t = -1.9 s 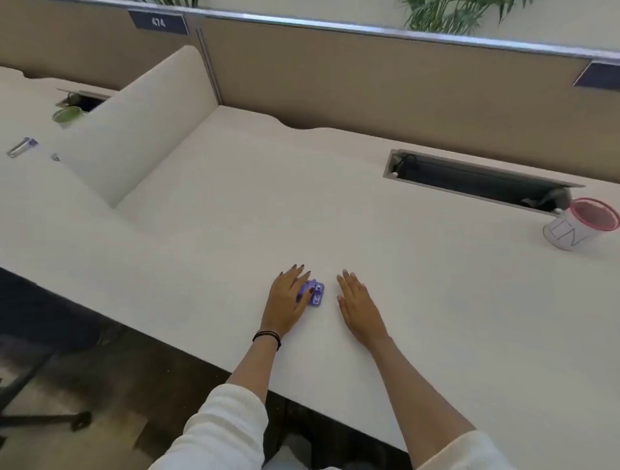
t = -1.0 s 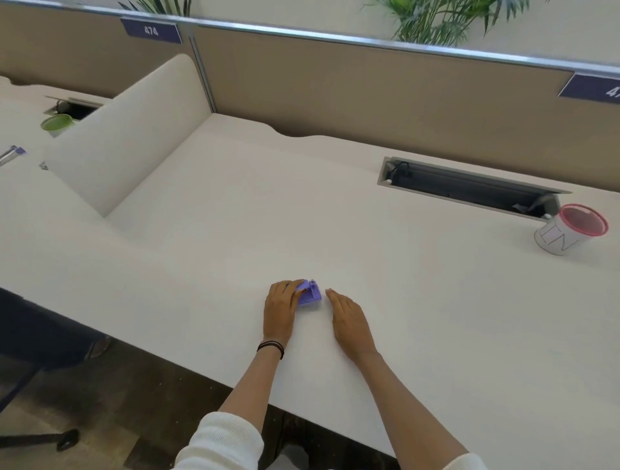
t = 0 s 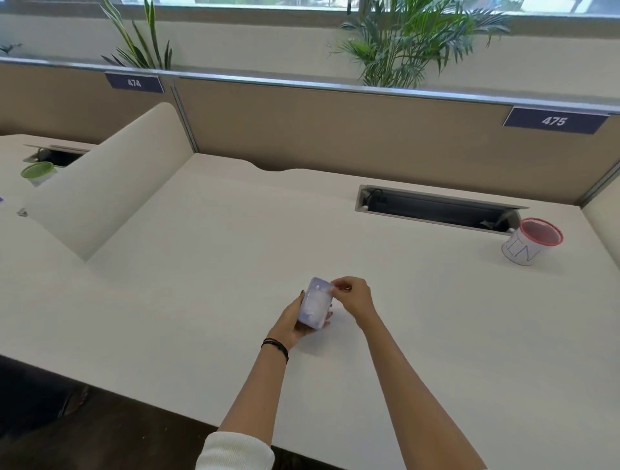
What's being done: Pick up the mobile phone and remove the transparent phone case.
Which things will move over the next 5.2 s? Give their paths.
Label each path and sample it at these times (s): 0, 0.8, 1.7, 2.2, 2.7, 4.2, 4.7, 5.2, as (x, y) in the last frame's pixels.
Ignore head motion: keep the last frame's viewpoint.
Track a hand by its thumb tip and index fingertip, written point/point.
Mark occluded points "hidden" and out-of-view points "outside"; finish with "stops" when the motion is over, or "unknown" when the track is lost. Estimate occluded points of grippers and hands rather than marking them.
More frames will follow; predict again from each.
purple phone-shaped hole punch: (315, 303) (351, 291) (365, 295) (366, 297) (367, 294) (373, 284) stops
transparent plastic case: (316, 302) (352, 290) (366, 294) (367, 296) (368, 292) (375, 281) (375, 274) (373, 275)
left hand: (308, 292)/(323, 300) (341, 272)/(362, 283) (361, 290)/(374, 294) (363, 295)/(377, 297) (364, 291)/(377, 294) (369, 288)/(384, 286) (369, 285)/(383, 283) (374, 277)/(386, 280)
right hand: (333, 292)/(332, 288) (367, 272)/(368, 271) (373, 268)/(372, 267) (374, 271)/(372, 266) (373, 268)/(370, 264) (379, 256)/(374, 256) (382, 250)/(377, 249) (385, 253)/(379, 251)

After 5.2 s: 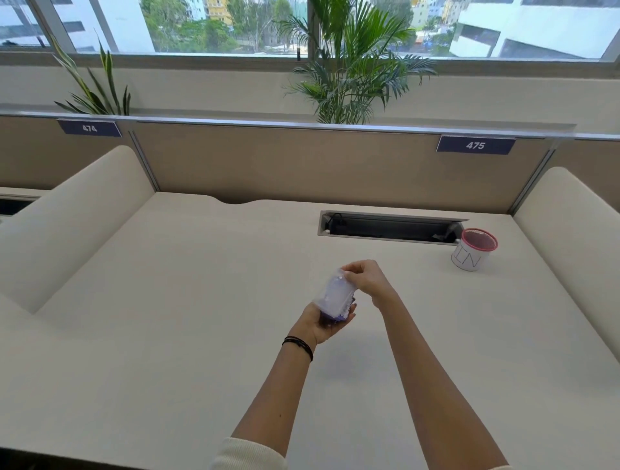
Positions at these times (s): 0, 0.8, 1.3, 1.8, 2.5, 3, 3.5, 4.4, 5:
purple phone-shaped hole punch: (337, 304) (337, 304) (339, 303) (341, 302) (341, 305) (341, 307) (342, 306) (339, 305) (319, 306)
transparent plastic case: (335, 294) (335, 292) (337, 291) (333, 287) (333, 293) (334, 293) (334, 290) (328, 289) (333, 316)
white paper bits filling: hidden hidden hidden (346, 302) (346, 306) (345, 309) (344, 306) (342, 304) (320, 307)
left hand: (336, 296)/(347, 298) (334, 296)/(348, 298) (337, 296)/(350, 298) (335, 293)/(350, 296) (335, 294)/(350, 299) (338, 297)/(351, 301) (336, 298)/(351, 301) (335, 294)/(349, 299) (318, 313)/(330, 305)
right hand: (343, 272)/(339, 271) (346, 269)/(343, 270) (347, 270)/(344, 270) (344, 268)/(343, 269) (345, 273)/(345, 270) (345, 275)/(346, 276) (348, 273)/(350, 273) (342, 272)/(342, 275) (349, 302)/(348, 295)

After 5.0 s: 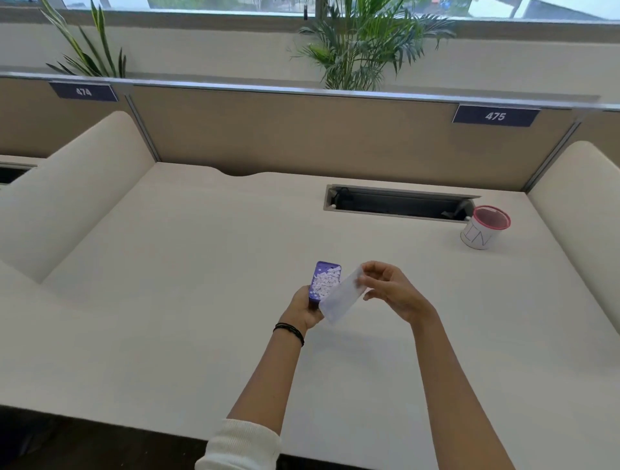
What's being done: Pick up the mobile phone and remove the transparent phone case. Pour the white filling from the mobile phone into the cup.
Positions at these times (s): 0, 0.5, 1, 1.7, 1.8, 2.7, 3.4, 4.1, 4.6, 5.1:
purple phone-shaped hole punch: (325, 282) (314, 296) (318, 301) (323, 303) (323, 302) (321, 298) (334, 291) (346, 282) (350, 274) (358, 273)
transparent plastic case: (344, 295) (317, 380) (320, 398) (305, 408) (304, 409) (323, 399) stops
white paper bits filling: (325, 283) (315, 298) (318, 303) (323, 305) (323, 304) (322, 300) (333, 294) (345, 285) (351, 277) (359, 275)
left hand: (324, 290)/(335, 282) (309, 303)/(320, 297) (313, 305)/(326, 300) (317, 305)/(330, 301) (316, 305)/(330, 301) (315, 301)/(328, 296) (331, 296)/(342, 292) (343, 287)/(356, 281) (343, 280)/(360, 274) (349, 277)/(368, 273)
right hand: (357, 279)/(356, 272) (341, 378)/(340, 378) (356, 379)/(332, 387) (306, 404)/(307, 401) (305, 404)/(307, 400) (305, 385)/(305, 390) (343, 294)/(342, 292) (355, 280)/(355, 275) (348, 309)/(348, 303) (359, 304)/(358, 303)

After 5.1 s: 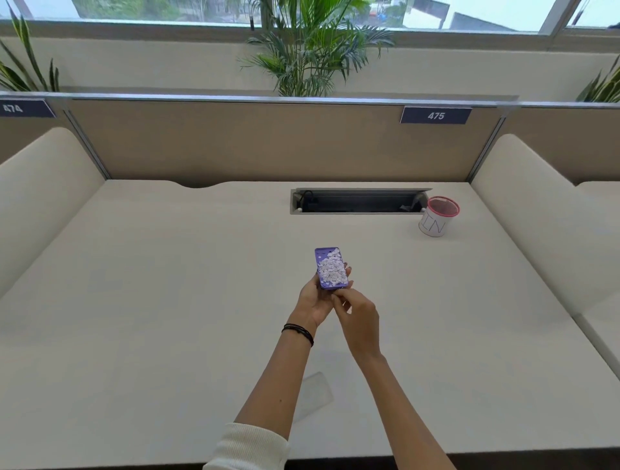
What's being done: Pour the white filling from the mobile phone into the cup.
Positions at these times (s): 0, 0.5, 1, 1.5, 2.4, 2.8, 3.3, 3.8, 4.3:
purple phone-shaped hole punch: (331, 268) (344, 268) (361, 270) (373, 274) (396, 257) (441, 228) (468, 201) (463, 199) (462, 193)
white paper bits filling: (332, 270) (344, 270) (361, 272) (373, 275) (395, 258) (441, 228) (465, 199) (449, 201) hidden
left hand: (322, 274)/(340, 267) (336, 271)/(349, 269) (355, 271)/(369, 272) (360, 264)/(377, 274) (357, 255)/(369, 262) (339, 276)/(340, 261) (338, 276)/(340, 260) (336, 270)/(337, 254) (336, 269)/(336, 252)
right hand: (335, 297)/(334, 297) (356, 270)/(356, 265) (387, 243)/(381, 236) (390, 255)/(380, 264) (415, 252)/(403, 255) (461, 232)/(449, 229) (484, 200)/(475, 203) (472, 193)/(469, 201) (460, 189)/(464, 190)

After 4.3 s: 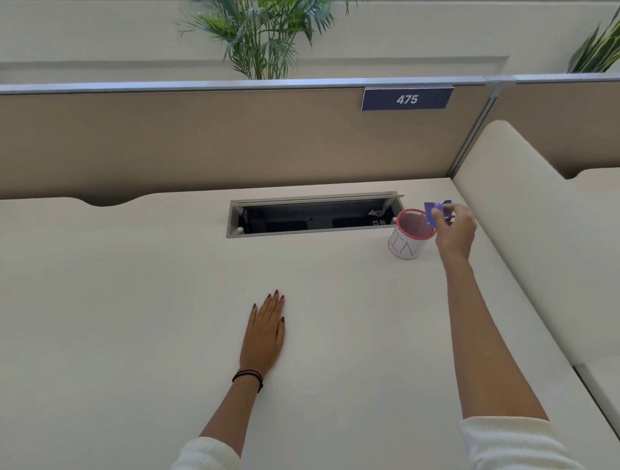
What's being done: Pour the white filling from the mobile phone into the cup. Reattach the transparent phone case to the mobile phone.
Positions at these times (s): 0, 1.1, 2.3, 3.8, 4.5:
purple phone-shaped hole punch: (438, 212) (434, 222) (257, 380) (214, 381) (241, 365)
transparent plastic case: outside outside outside (268, 375) (261, 361)
left hand: (279, 318)/(280, 293) (273, 328)/(274, 303) (240, 364)/(267, 380) (191, 380)/(221, 367) (225, 361)/(245, 357)
right hand: (436, 208)/(441, 208) (454, 223)/(442, 228) (268, 352)/(260, 366) (274, 380)/(267, 365) (252, 345)/(254, 349)

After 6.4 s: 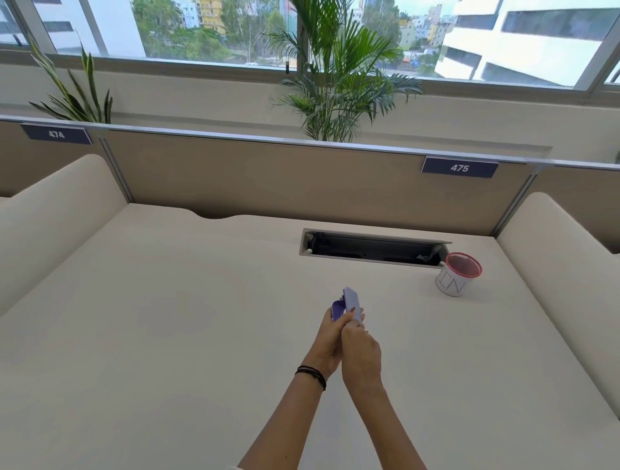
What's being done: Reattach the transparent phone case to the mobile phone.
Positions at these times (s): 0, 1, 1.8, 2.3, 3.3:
purple phone-shaped hole punch: (347, 305) (355, 320) (315, 355) (232, 409) (217, 426)
transparent plastic case: (353, 304) (357, 320) (318, 358) (235, 412) (222, 429)
left hand: (355, 311)/(352, 305) (349, 315)/(359, 310) (323, 371)/(319, 337) (229, 413)/(234, 380) (215, 442)/(223, 394)
right hand: (351, 328)/(351, 324) (366, 336)/(361, 348) (329, 330)/(308, 354) (239, 390)/(231, 398) (239, 418)/(231, 416)

